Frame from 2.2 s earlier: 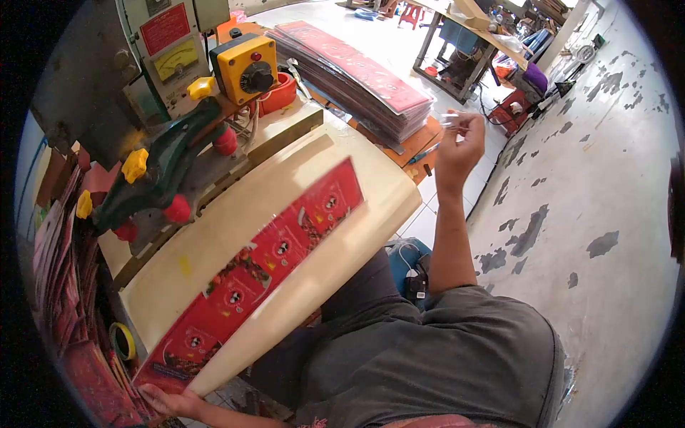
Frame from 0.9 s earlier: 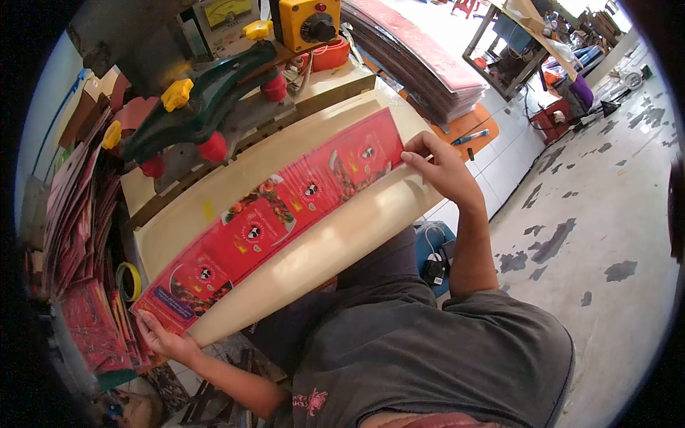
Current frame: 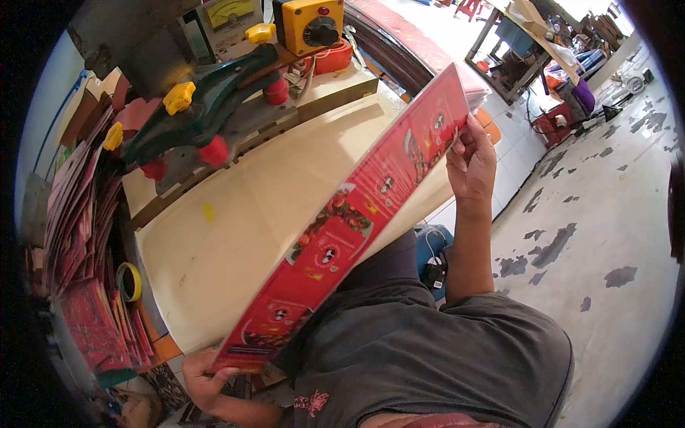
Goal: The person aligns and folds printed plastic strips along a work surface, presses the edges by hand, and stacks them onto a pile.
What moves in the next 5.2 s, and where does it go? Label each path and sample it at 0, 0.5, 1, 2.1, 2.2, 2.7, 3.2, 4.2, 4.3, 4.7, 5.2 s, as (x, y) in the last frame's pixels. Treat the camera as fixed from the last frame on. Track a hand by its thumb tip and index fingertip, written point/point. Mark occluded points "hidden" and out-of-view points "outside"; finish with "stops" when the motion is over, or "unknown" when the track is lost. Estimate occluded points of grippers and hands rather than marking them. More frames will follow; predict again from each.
long red printed plastic strip: (352, 221) (349, 254) (351, 262) (331, 273) (325, 274) (286, 272) (308, 255) (229, 282) (212, 295) (148, 325) (133, 317)
left hand: (230, 368)/(217, 351) (287, 338)/(280, 331) (314, 309)/(309, 297) (300, 301)/(295, 292) (294, 300)/(289, 291) (266, 302)/(258, 290) (285, 289)/(279, 278) (222, 319)/(220, 306) (207, 328)/(205, 311) (160, 348)/(146, 316) (146, 340)/(138, 308)
right hand: (475, 120)/(464, 120) (453, 129)/(438, 128) (443, 145)/(431, 148) (432, 148)/(419, 149) (430, 149)/(413, 151) (350, 203)/(341, 209) (352, 208)/(348, 201) (315, 256)/(306, 251) (312, 271)/(303, 262) (326, 324)/(298, 291) (333, 316)/(316, 299)

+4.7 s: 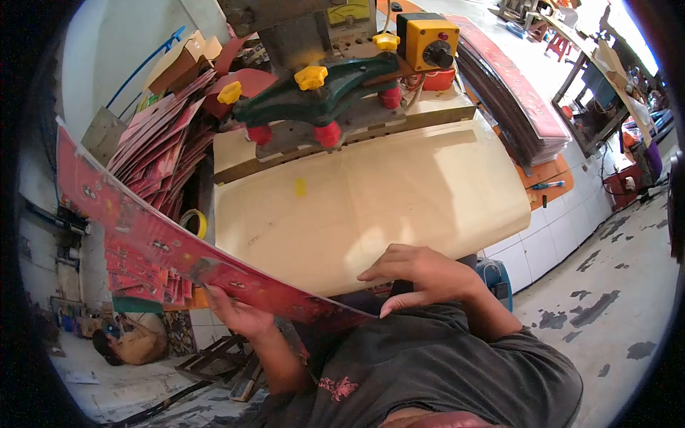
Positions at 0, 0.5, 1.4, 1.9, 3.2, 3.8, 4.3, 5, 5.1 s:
long red printed plastic strip: (205, 267) (197, 255) (322, 218) (335, 224) (301, 251) (306, 247) (353, 211) stops
left hand: (210, 291)/(205, 260) (198, 279)/(200, 250) (204, 265)/(201, 259) (229, 240)/(231, 236) (237, 245)/(242, 244) stops
right hand: (384, 313)/(368, 277) (394, 307)/(382, 289) (519, 156)/(511, 151) (480, 144)/(478, 137) (230, 228)/(231, 224) (232, 226)/(237, 218) (236, 224)/(240, 211) (231, 230)/(235, 223) (231, 229)/(235, 222)

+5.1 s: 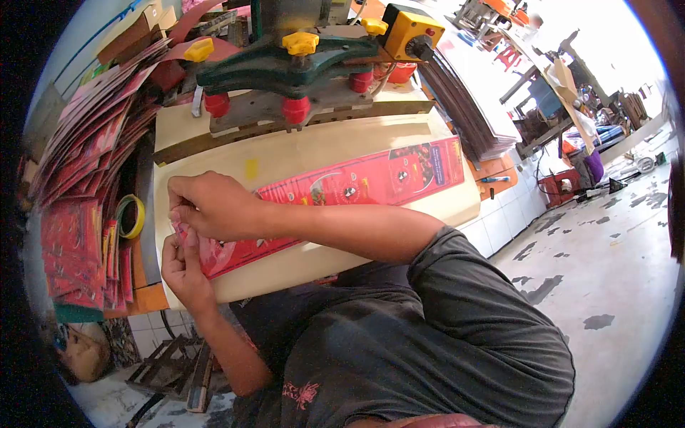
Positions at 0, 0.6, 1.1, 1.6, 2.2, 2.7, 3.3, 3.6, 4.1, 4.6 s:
long red printed plastic strip: (317, 195) (319, 194) (311, 192) (321, 206) (319, 200) (316, 203) (298, 214) (226, 269) (194, 249) (232, 225)
thin clear plastic trim: hidden hidden hidden hidden (453, 119) (382, 180) (452, 139) (493, 140) (498, 149) (445, 181)
left hand: (188, 233)/(192, 235) (184, 231)/(187, 230) (171, 239)/(176, 237) (178, 247)/(174, 238) (170, 243)/(175, 244) (168, 248)/(173, 249) (148, 278)/(141, 266) (100, 312)/(93, 300) (99, 293)/(96, 287) (123, 264)/(126, 255)
right hand: (179, 214)/(184, 206) (180, 197)/(187, 196) (177, 208)/(189, 206) (367, 174)/(359, 160) (470, 120)/(470, 117) (375, 178)/(372, 148) (424, 138)/(415, 139) (528, 119)/(516, 118) (516, 150)/(502, 152) (460, 165)/(459, 151)

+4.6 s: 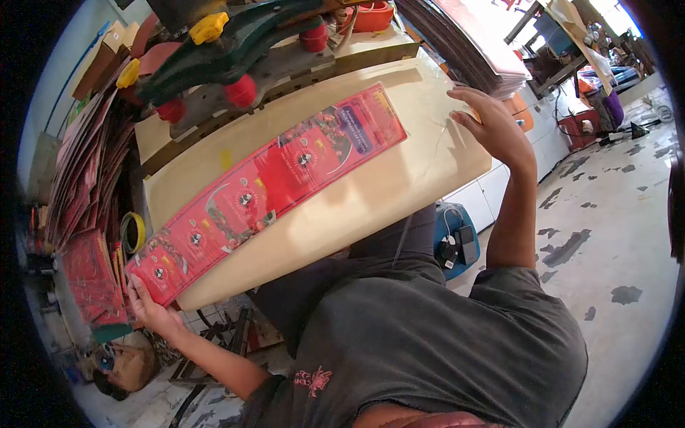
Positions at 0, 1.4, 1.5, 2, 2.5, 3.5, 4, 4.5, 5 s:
long red printed plastic strip: (227, 216) (224, 213) (225, 216) (231, 215) (224, 218) (229, 215) (233, 218) (219, 229) (175, 275)
thin clear plastic trim: (441, 134) (423, 156) (425, 164) (411, 206) hidden hidden hidden hidden hidden
left hand: (132, 281)/(135, 271) (139, 275)/(142, 268) (138, 275)/(142, 268) (137, 275)/(141, 268) (136, 274)/(140, 268) (138, 276)/(135, 266) (140, 282)/(135, 273) (130, 292)/(127, 280) (109, 297)/(104, 283)
right hand: (456, 113)/(454, 96) (411, 132)/(415, 127) (416, 137)/(422, 137) (425, 165)/(430, 166) (406, 127)/(406, 123) (410, 122)/(413, 131) (418, 118)/(417, 132) (419, 125)/(414, 134) (406, 225)/(399, 217)

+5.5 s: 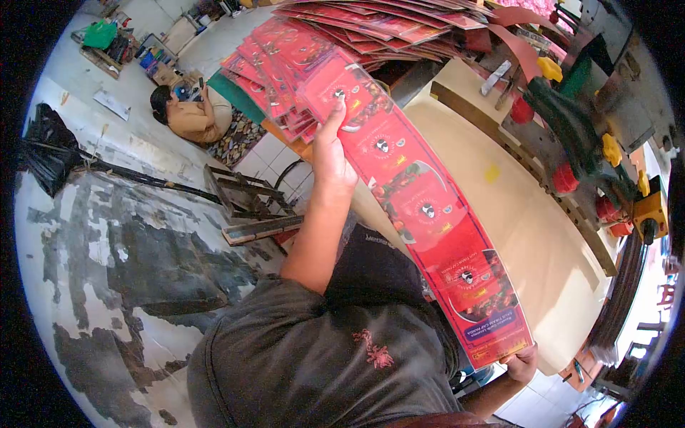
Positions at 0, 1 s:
long red printed plastic strip: (412, 184) (346, 4)
left hand: (344, 102)/(342, 89) outside
right hand: (505, 361)/(500, 358) (539, 288)/(531, 287)

